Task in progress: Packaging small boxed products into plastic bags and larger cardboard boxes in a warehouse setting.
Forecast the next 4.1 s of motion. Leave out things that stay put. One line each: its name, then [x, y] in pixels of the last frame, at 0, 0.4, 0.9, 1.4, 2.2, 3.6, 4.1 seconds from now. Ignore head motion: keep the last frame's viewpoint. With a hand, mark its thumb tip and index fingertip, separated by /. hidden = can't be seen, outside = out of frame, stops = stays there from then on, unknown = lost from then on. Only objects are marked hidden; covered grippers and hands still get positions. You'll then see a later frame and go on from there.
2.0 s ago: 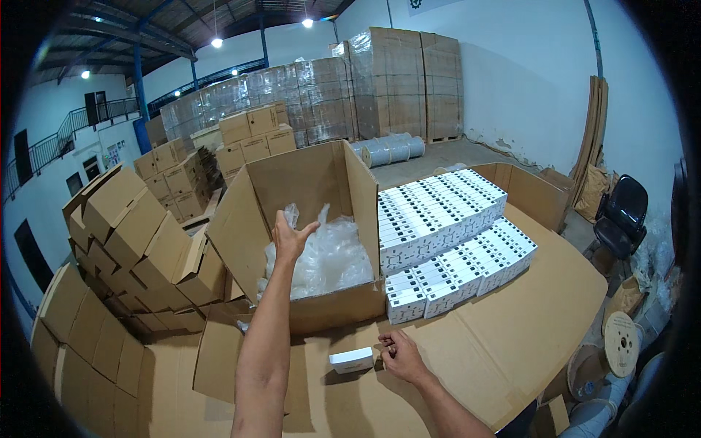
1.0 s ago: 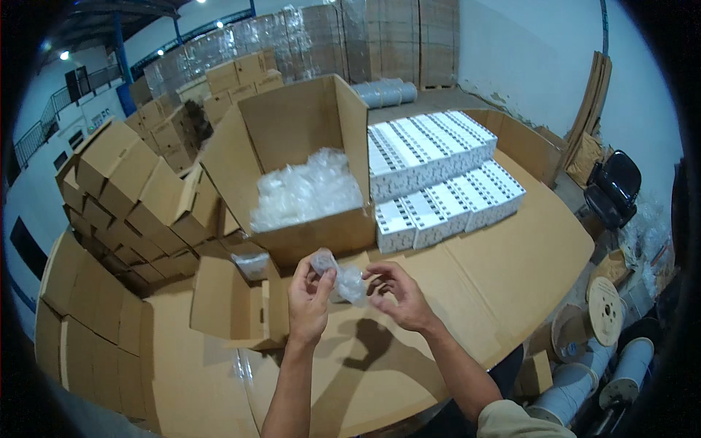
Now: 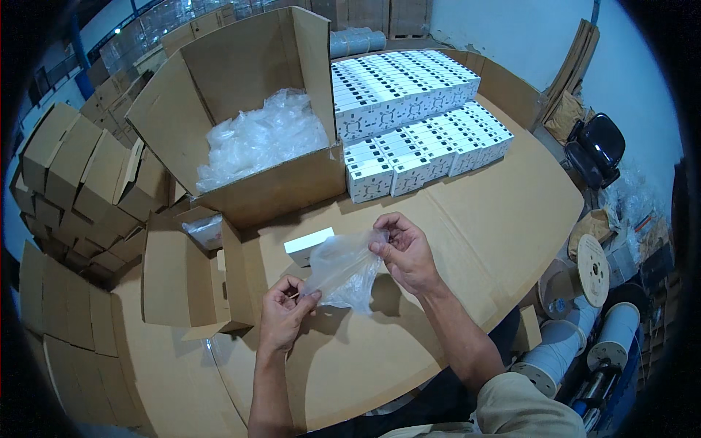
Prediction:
clear plastic bag: [345, 270] [326, 255] [339, 259] [298, 292] [317, 287] [328, 291] [321, 286]
left hand: [315, 293]/[304, 293] [307, 284]/[296, 288] [302, 289]/[289, 274] [251, 276]/[267, 277] [275, 274]/[287, 282] [313, 277]/[305, 274] [329, 285]/[313, 273]
right hand: [368, 247]/[372, 227] [345, 258]/[345, 251] [366, 241]/[362, 242] [327, 284]/[327, 272] [330, 268]/[337, 277] [345, 254]/[347, 239] [333, 272]/[330, 262]

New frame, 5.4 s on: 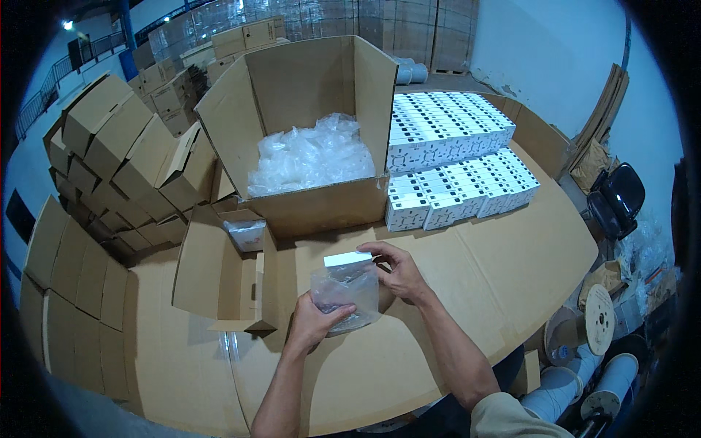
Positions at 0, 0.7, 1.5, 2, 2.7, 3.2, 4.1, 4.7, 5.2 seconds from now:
clear plastic bag: [346, 297] [349, 300] [350, 303] [352, 307] [344, 297] [347, 296] [338, 279] stops
small white box with red logo: [348, 265] [361, 237] [350, 276] [350, 284] [341, 284] [346, 295] [341, 282] [344, 289] [346, 287]
left hand: [353, 309]/[340, 294] [357, 311]/[344, 294] [356, 308]/[343, 290] [346, 294]/[340, 286] [334, 284]/[328, 278] [322, 277]/[329, 276] [324, 272]/[326, 262] [333, 285]/[332, 283] [329, 275]/[320, 277]
right hand: [369, 270]/[359, 249] [383, 250]/[395, 239] [370, 266]/[374, 255] [367, 270]/[369, 260] [356, 275]/[350, 266] [358, 269]/[350, 268] [351, 289]/[350, 265] [361, 280]/[358, 278] [364, 270]/[361, 259]

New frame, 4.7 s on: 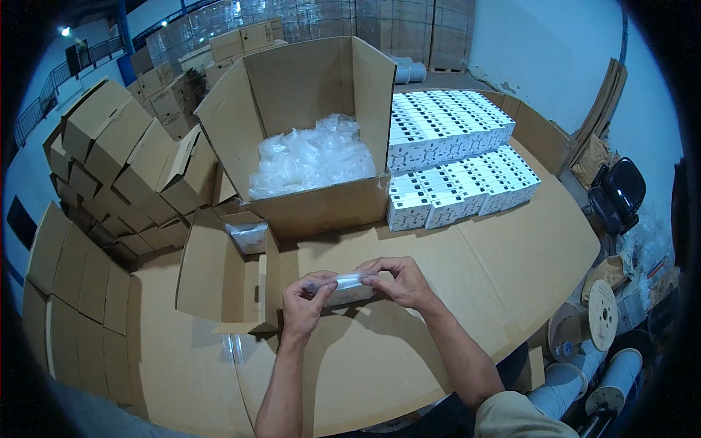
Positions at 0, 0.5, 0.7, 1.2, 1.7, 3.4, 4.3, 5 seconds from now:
clear plastic bag: [345, 287] [342, 282] [342, 283] [349, 285] [346, 287] [242, 228] [253, 238] [247, 235]
small white box with red logo: [347, 289] [349, 287] [348, 287] [352, 285] [347, 288] [244, 229] [253, 241] [249, 239]
left hand: [336, 285]/[335, 283] [332, 275]/[323, 278] [331, 276]/[321, 276] [344, 288]/[343, 276] [350, 289]/[340, 274] [333, 371]/[325, 355] [337, 371]/[327, 354] [347, 332]/[335, 308]
right hand: [364, 280]/[361, 278] [367, 270]/[364, 260] [362, 289]/[354, 273] [359, 289]/[355, 271] [361, 289]/[355, 270] [269, 228]/[264, 213] [269, 240]/[272, 235] [379, 247]/[374, 211]

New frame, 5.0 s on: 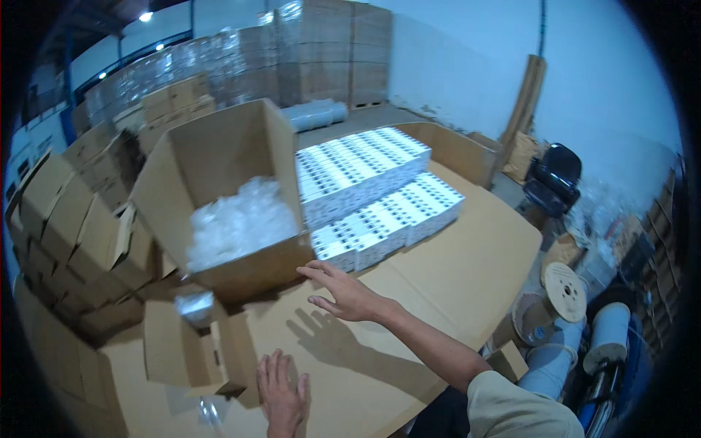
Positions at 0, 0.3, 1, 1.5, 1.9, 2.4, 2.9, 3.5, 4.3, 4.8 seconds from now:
small white box with red logo: hidden hidden [416, 163] [412, 176] [417, 188] [367, 261] [297, 321] stops
left hand: [307, 379]/[289, 360] [286, 329]/[277, 313] [284, 321]/[274, 308] [284, 322]/[273, 308] [284, 328]/[275, 311] [289, 337]/[279, 322] [277, 323]/[284, 336] [284, 336]/[276, 323] [283, 358]/[268, 337] [249, 222]/[242, 220]
right hand: [313, 299]/[301, 267] [385, 231]/[383, 205] [413, 183]/[409, 160] [422, 179]/[414, 169] [423, 195]/[422, 183] [377, 269]/[375, 252] [317, 328]/[307, 315] [316, 322]/[318, 306] [334, 310]/[325, 291] [335, 309]/[326, 293]

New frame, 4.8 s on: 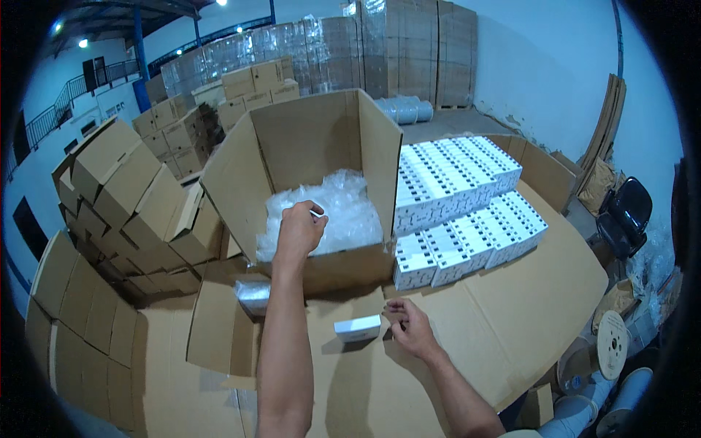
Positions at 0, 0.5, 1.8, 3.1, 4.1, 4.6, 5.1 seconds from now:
clear plastic bag: hidden hidden [362, 350] [370, 371] [377, 387] [363, 368] [355, 358]
left hand: [323, 219]/[316, 215] [332, 191]/[315, 194] [353, 355]/[353, 354] [346, 356]/[346, 358] [372, 376]/[367, 360] [342, 356]/[329, 348] [328, 350]/[332, 356]
right hand: [395, 322]/[390, 304] [388, 323]/[386, 307] [365, 356]/[370, 345] [382, 358]/[387, 346] [383, 364]/[387, 364] [371, 359]/[380, 337] [381, 344]/[381, 349]

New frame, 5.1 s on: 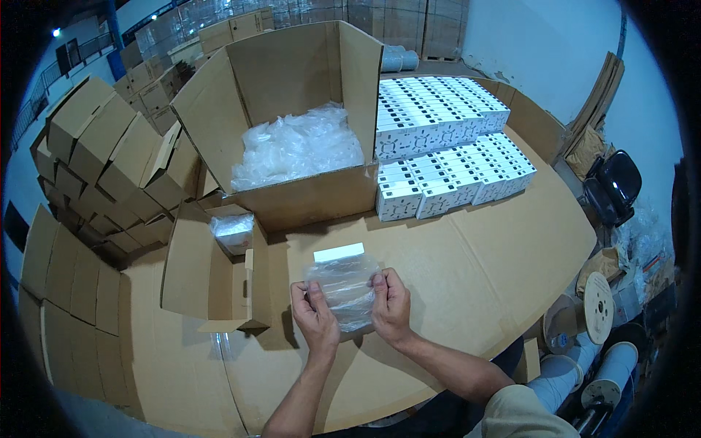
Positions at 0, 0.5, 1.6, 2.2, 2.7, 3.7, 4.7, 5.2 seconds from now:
small white box with red logo: [338, 258] [338, 258] [338, 258] [338, 258] [341, 261] [351, 255] [337, 274] [346, 297]
clear plastic bag: [344, 292] [348, 295] [354, 308] [344, 304] [342, 296] [345, 302] stops
left hand: [316, 283]/[319, 291] [318, 285]/[323, 288] [367, 299]/[343, 285] [359, 309]/[341, 294] [354, 304]/[336, 287] [355, 306]/[339, 289] [338, 283]/[329, 277] [328, 277]/[329, 275]
right hand: [372, 276]/[371, 282] [382, 266]/[372, 276] [367, 284]/[371, 273] [355, 292]/[352, 285] [367, 265]/[355, 244] [377, 252]/[385, 241] [350, 276]/[346, 265] [353, 267]/[347, 256]

